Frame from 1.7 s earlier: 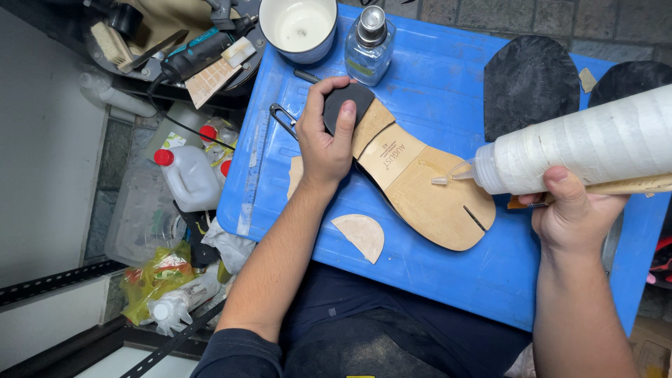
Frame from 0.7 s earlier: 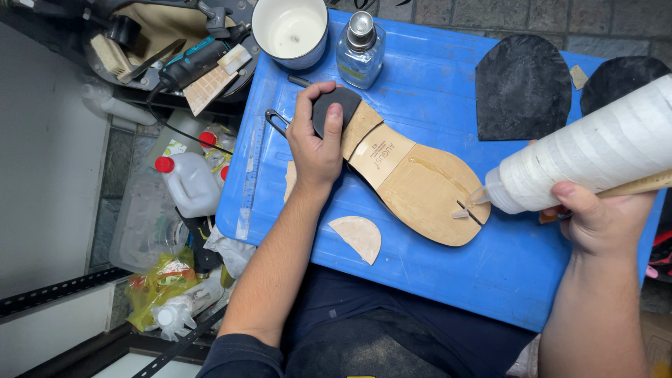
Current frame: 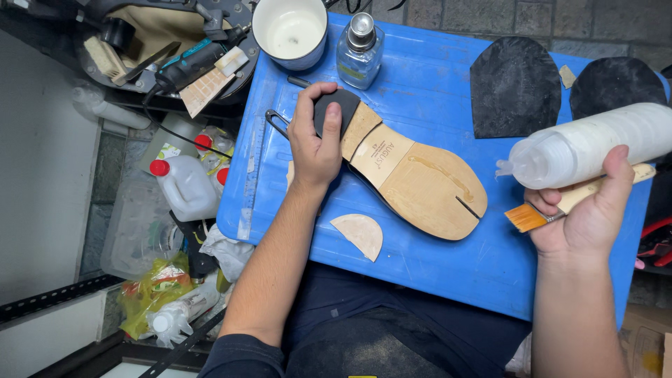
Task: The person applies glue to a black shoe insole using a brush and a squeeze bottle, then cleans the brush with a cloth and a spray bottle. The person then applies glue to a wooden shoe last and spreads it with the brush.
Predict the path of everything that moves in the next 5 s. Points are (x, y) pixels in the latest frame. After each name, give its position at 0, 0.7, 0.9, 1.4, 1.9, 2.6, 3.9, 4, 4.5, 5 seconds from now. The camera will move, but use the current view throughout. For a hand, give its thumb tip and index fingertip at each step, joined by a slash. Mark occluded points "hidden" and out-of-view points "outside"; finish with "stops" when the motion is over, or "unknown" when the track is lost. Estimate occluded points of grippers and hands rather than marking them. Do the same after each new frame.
split-toe shoe with tan sole and black heel: (397, 166) (351, 169) (354, 168) (370, 168) (376, 166) (378, 166) stops
translucent squeeze bottle of glue: (593, 147) (447, 53) (454, 52) (450, 61) stops
wooden-handled brush with orange bristles: (581, 195) (445, 112) (441, 118) (513, 136) (485, 147) (473, 139) (481, 129) (486, 125) (498, 130) (475, 131)
left hand: (337, 105)/(329, 87) (299, 106)/(303, 85) (303, 100)/(307, 81) (308, 119)/(314, 92) (318, 130)/(321, 97) (322, 133)/(326, 99) stops
right hand: (632, 146)/(572, 146) (481, 59)/(399, 87) (484, 61)/(405, 89) (544, 107)/(500, 117) (452, 156)/(464, 143) (451, 143)/(459, 137) (453, 131)/(463, 127) (456, 130)/(467, 126) (468, 139)/(479, 126) (448, 144)/(456, 133)

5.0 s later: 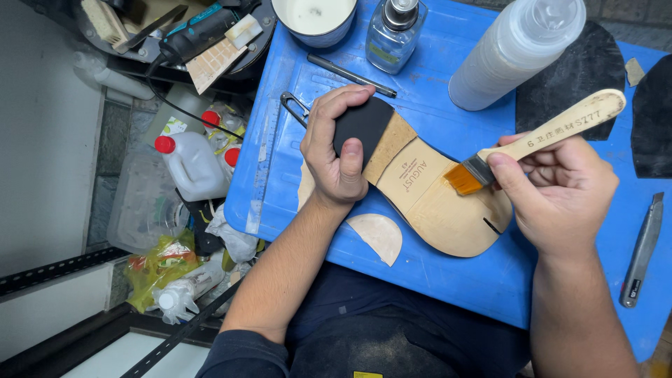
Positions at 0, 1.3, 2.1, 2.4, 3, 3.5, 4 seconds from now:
wooden-handled brush with orange bristles: (532, 142) (556, 134) (570, 146) (580, 148) (502, 254) (554, 217) (582, 176)
left hand: (357, 136)/(361, 94) (360, 134)/(361, 93) (375, 122)/(373, 100) (381, 134)/(374, 100) (373, 121)/(369, 101) stops
right hand: (496, 154)/(506, 142) (516, 136)/(532, 131) (527, 153)/(542, 139) (532, 153)/(547, 139) (478, 233)/(495, 229) (520, 199)/(540, 195) (549, 176)/(560, 167)

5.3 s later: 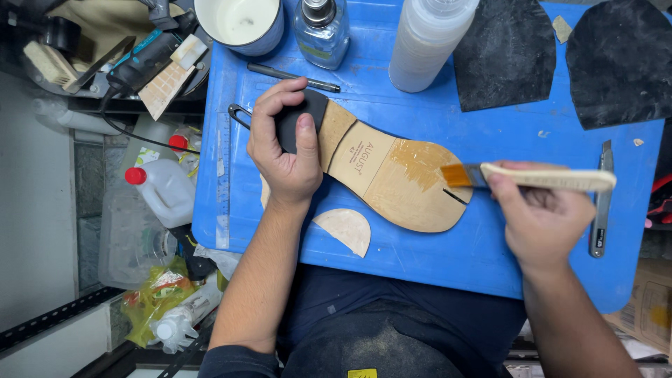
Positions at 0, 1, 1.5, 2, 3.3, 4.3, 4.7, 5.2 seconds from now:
split-toe shoe with tan sole and black heel: (373, 164) (371, 162) (372, 162) (370, 162) (369, 164) (370, 164) (366, 162) (355, 164)
wooden-handled brush with orange bristles: (527, 178) (557, 186) (528, 211) (518, 233) (531, 204) (504, 234) (485, 214) (425, 174)
left hand: (308, 113)/(298, 97) (307, 112)/(296, 98) (305, 110)/(295, 97) (303, 110)/(293, 97) (304, 116)/(286, 102) (305, 114)/(281, 101) (300, 118)/(274, 103) (300, 118)/(272, 103)
right hand: (496, 168)/(506, 163) (527, 177)/(538, 173) (499, 202)/(513, 191) (490, 216)/(501, 207) (491, 186)/(502, 174) (482, 216)/(489, 207) (449, 198)/(454, 184) (408, 175)/(409, 164)

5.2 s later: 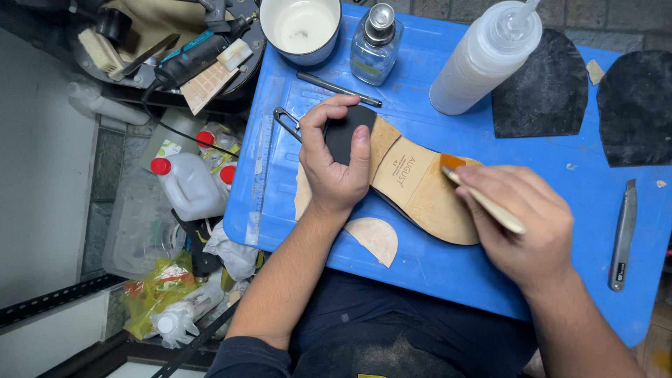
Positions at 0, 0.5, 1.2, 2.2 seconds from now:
split-toe shoe with tan sole and black heel: (411, 177) (413, 178) (419, 180) (424, 180)
wooden-handled brush with orange bristles: (481, 195) (538, 220) (499, 181) (551, 226)
left hand: (364, 127)/(341, 109) (367, 128)/(342, 111) (376, 140)/(340, 115) (378, 139)/(339, 117)
right hand: (462, 194)/(467, 183) (509, 221)/(509, 209) (504, 178)/(452, 162) (548, 227)/(510, 198)

